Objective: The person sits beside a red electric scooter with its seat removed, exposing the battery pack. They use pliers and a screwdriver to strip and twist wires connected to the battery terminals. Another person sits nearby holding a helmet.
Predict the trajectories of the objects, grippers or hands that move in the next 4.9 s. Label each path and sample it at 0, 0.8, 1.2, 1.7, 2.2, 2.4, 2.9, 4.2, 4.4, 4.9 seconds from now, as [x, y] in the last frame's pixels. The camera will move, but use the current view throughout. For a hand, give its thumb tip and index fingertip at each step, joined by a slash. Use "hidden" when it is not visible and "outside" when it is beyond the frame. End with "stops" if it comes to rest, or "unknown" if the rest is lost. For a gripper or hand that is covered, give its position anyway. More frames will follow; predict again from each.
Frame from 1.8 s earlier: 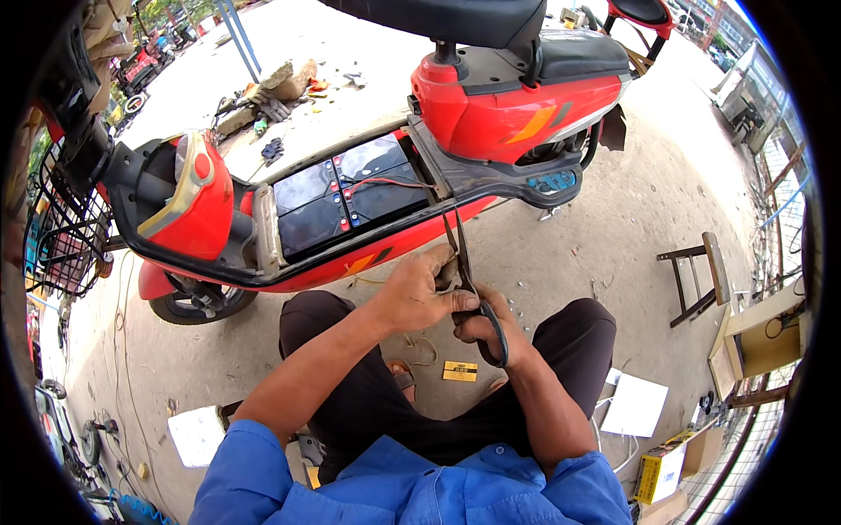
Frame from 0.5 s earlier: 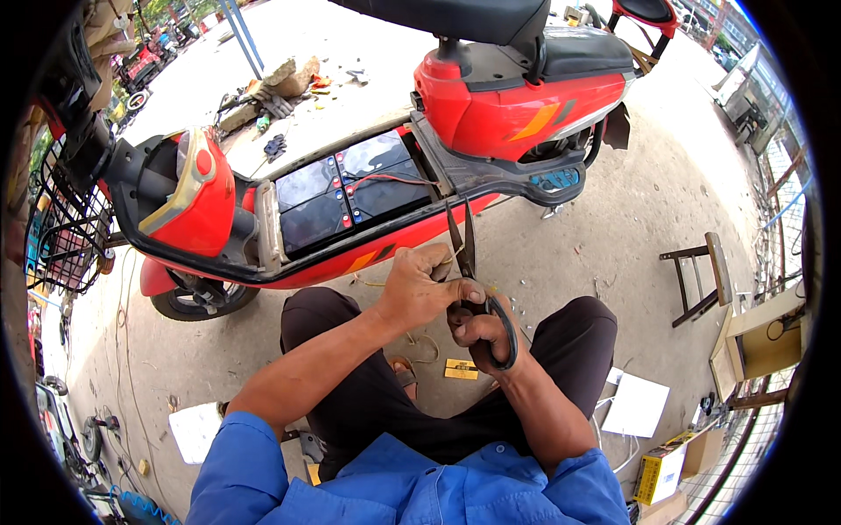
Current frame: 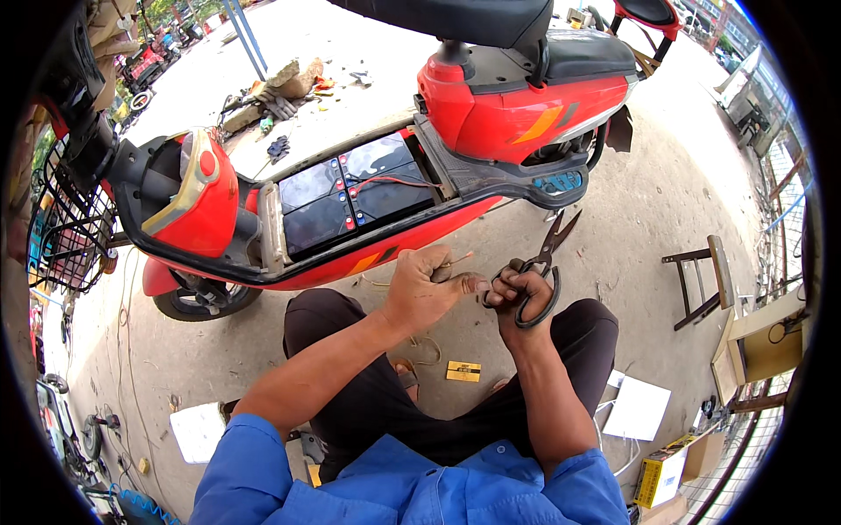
black-handled scissors: [540, 265] [448, 328] stops
short yellow wire: [442, 266] [435, 238] [442, 230] [458, 248] [462, 252] [459, 256] [463, 265] stops
left hand: [485, 286]/[435, 281] [435, 237]/[449, 246] [440, 242]/[456, 236] [464, 264]/[475, 255] [460, 251]/[463, 244] [458, 254]/[460, 247] [463, 261]/[464, 256] [466, 267]/[467, 255] [469, 268]/[468, 260] [465, 264]/[465, 263]
right hand: [510, 283]/[513, 273] [448, 336]/[455, 331] [469, 262]/[472, 251] [459, 277]/[461, 276] [468, 275]/[470, 273] [465, 284]/[466, 276] [466, 280]/[465, 277] stops

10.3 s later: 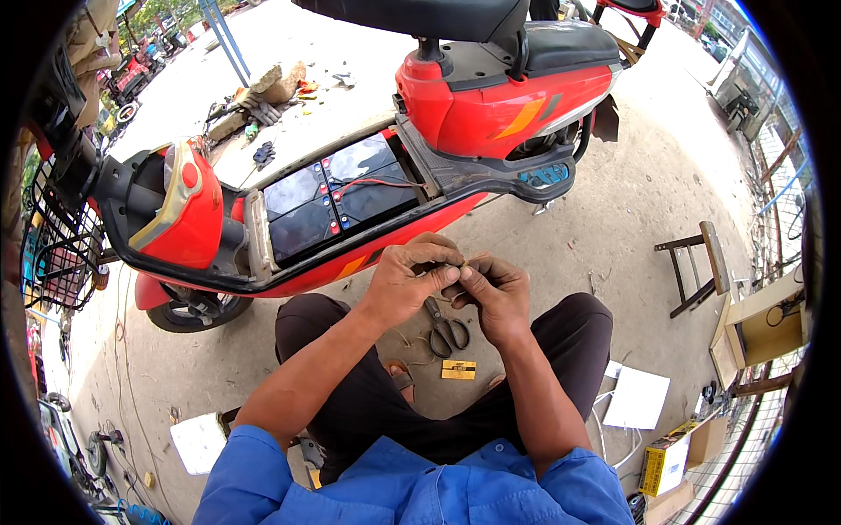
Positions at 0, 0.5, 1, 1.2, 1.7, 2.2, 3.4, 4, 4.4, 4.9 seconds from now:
short yellow wire: [457, 269] [447, 260] [456, 268] [454, 268] [443, 269] [442, 268] [432, 265] stops
left hand: [458, 276]/[462, 265] [451, 261]/[451, 266] [454, 268]/[456, 271] [452, 270]/[453, 271] [445, 271]/[446, 271] [442, 270]/[442, 273] [433, 266]/[432, 269] stops
right hand: [463, 268]/[456, 272] [473, 272]/[481, 242] [474, 273]/[477, 268] [467, 272]/[469, 276] [466, 270]/[459, 281] [459, 277]/[464, 270] [455, 268]/[446, 281] [455, 277]/[465, 267] [459, 263]/[452, 286] [455, 273]/[465, 266]

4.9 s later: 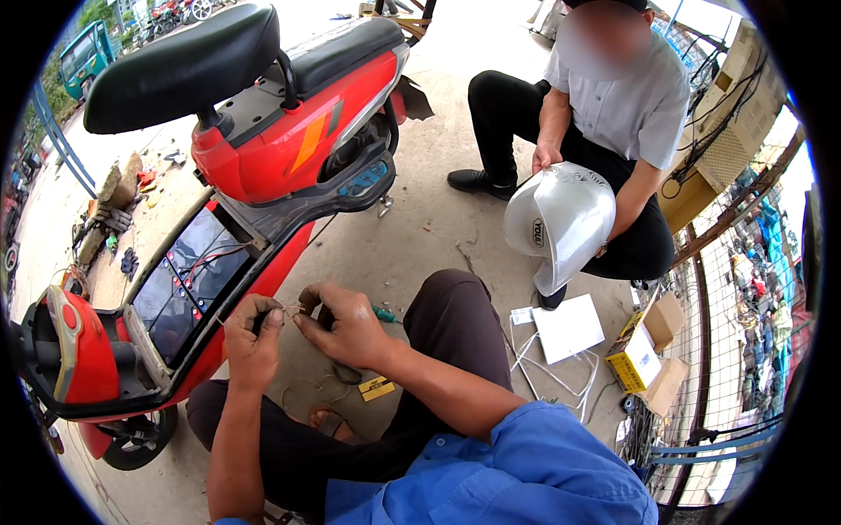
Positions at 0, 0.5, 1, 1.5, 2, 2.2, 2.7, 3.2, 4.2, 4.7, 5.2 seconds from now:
short yellow wire: [281, 310] [283, 310] [283, 310] [282, 310] [255, 322] [257, 322] [256, 314] [255, 319] [309, 293] stops
left hand: [279, 309]/[279, 313] [282, 312]/[281, 315] [284, 314]/[283, 315] [284, 314]/[284, 314] [300, 306]/[295, 300] [305, 304]/[298, 300] [306, 307]/[300, 299] [307, 305]/[301, 297] [316, 298]/[309, 294] stops
right hand: [300, 313]/[306, 303] [299, 315]/[301, 316] [307, 303]/[317, 319] [305, 312]/[308, 302] [319, 295]/[321, 309] [323, 294]/[324, 293] [331, 308]/[313, 288] [324, 305]/[315, 297] [334, 272]/[338, 289] [330, 279]/[326, 275] [334, 278]/[335, 293]

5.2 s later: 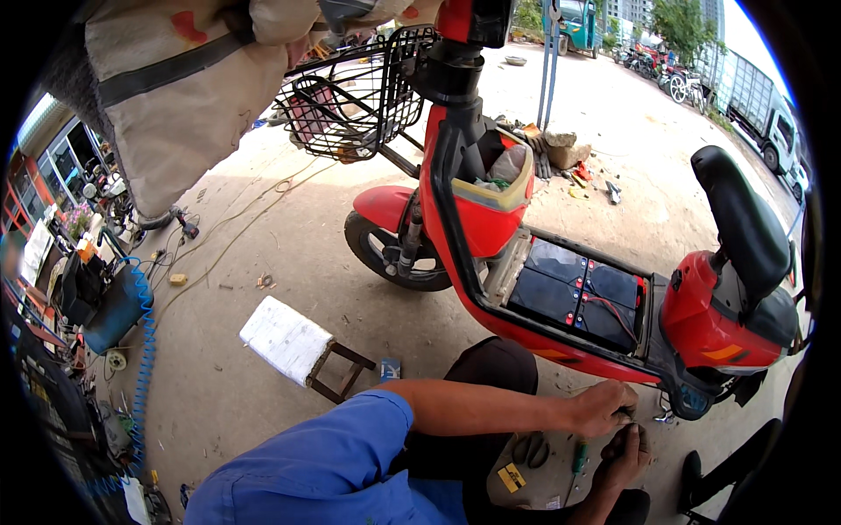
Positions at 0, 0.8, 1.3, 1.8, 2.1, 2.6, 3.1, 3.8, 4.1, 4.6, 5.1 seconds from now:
short yellow wire: [620, 413] [622, 416] [620, 411] [621, 411] [619, 411] [619, 411] [614, 415] [600, 378] [595, 380] [601, 380] [594, 376]
right hand: [638, 425]/[626, 431] [643, 426]/[629, 433] [621, 431]/[631, 426] [637, 426]/[622, 436] [620, 426]/[628, 427] [627, 427]/[607, 436] [617, 433]/[630, 422] [625, 429]/[612, 432] [616, 437]/[631, 426] [621, 431]/[621, 433] [640, 429]/[627, 430]

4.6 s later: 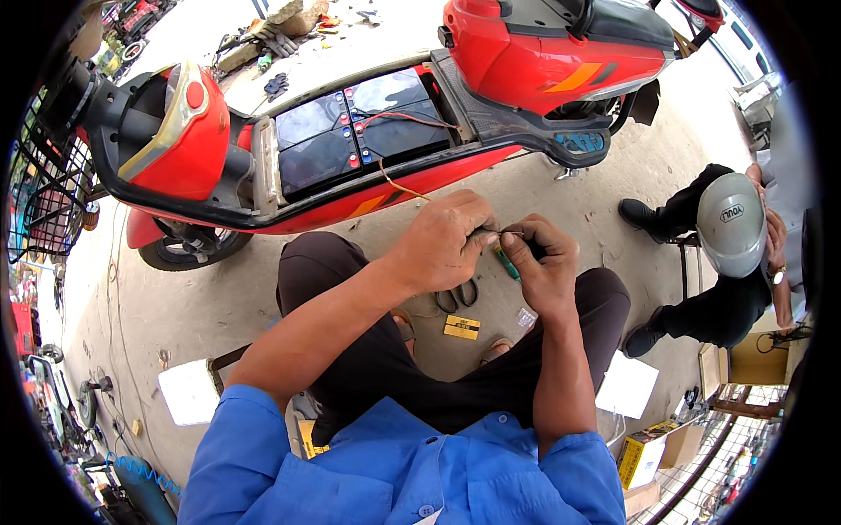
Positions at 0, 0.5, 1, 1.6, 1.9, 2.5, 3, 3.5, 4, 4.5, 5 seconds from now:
short yellow wire: [427, 199] [412, 203] [441, 208] [426, 210] [420, 208] [398, 206] [399, 205] [407, 200] [405, 199] [406, 199] [404, 206]
small metal terminal screw: hidden hidden hidden hidden hidden hidden [500, 194] [490, 202] [491, 201] [491, 198] [483, 199]
left hand: [486, 239]/[486, 229] [483, 229]/[483, 223] [484, 214]/[481, 212] [482, 217]/[479, 214] [477, 214]/[475, 212] [474, 200]/[470, 200] [472, 204]/[469, 201] [477, 206]/[475, 201] [478, 205]/[476, 199] stops
right hand: [502, 235]/[506, 236] [526, 220]/[513, 226] [532, 193]/[536, 194] [515, 256]/[516, 254] [511, 256]/[516, 254] [491, 208]/[492, 210] [501, 201]/[502, 197] [495, 208]/[496, 203] [496, 206]/[496, 200] [496, 202]/[493, 198] [488, 200]/[485, 200]

